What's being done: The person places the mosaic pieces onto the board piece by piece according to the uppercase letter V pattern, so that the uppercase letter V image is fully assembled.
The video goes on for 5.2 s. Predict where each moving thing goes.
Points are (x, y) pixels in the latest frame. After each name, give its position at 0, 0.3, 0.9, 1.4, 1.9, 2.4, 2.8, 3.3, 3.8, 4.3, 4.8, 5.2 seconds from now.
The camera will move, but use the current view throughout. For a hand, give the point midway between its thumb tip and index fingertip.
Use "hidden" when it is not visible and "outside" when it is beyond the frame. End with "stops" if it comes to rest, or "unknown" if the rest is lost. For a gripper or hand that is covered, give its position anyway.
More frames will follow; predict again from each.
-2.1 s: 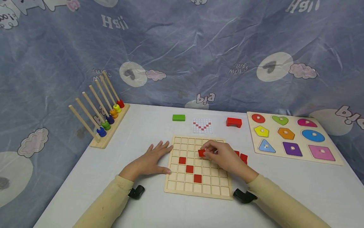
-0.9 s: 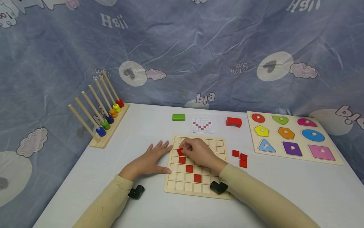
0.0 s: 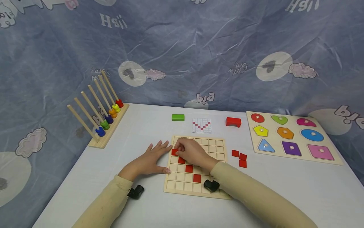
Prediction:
right hand: (180, 152) (180, 153) (179, 153) (179, 152) (182, 152) (190, 155) (198, 159) (213, 163) (227, 164) (241, 164) (246, 165) (246, 165)

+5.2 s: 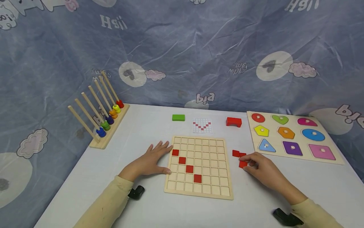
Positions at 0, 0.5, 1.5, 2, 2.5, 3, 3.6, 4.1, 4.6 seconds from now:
red square mosaic tile: (243, 165) (244, 165) (235, 164) (226, 165) (216, 168) (209, 170) (206, 171) stops
right hand: (246, 165) (246, 167) (240, 163) (232, 165) (221, 168) (215, 170) (211, 171) stops

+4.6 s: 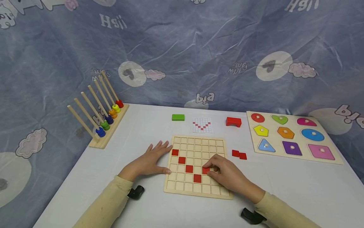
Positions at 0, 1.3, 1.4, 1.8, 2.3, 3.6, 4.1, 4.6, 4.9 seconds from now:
right hand: (209, 171) (211, 171) (213, 171) (221, 170) (235, 165) (240, 154) stops

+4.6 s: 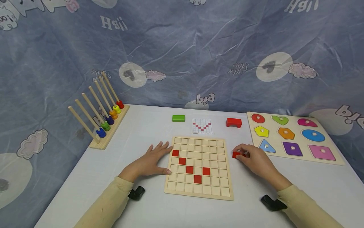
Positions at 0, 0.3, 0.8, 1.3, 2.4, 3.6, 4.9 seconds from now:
red square mosaic tile: (236, 155) (236, 155) (236, 156) (233, 157) (218, 164) (214, 164) (214, 164)
right hand: (240, 156) (239, 156) (240, 156) (239, 157) (223, 163) (219, 164) (218, 165)

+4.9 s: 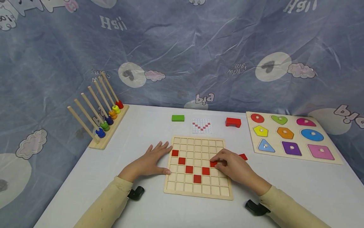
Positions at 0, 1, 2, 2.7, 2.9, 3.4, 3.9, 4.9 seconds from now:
red square mosaic tile: (243, 157) (243, 157) (243, 158) (242, 159) (241, 160) (242, 160) (241, 160) (230, 156)
right hand: (217, 164) (222, 165) (244, 161) (245, 159) (244, 160) (245, 161) (245, 160) (236, 156)

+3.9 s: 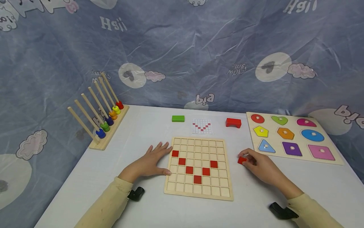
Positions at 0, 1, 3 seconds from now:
red square mosaic tile: (242, 160) (231, 156) (221, 157)
right hand: (245, 161) (236, 157) (225, 157)

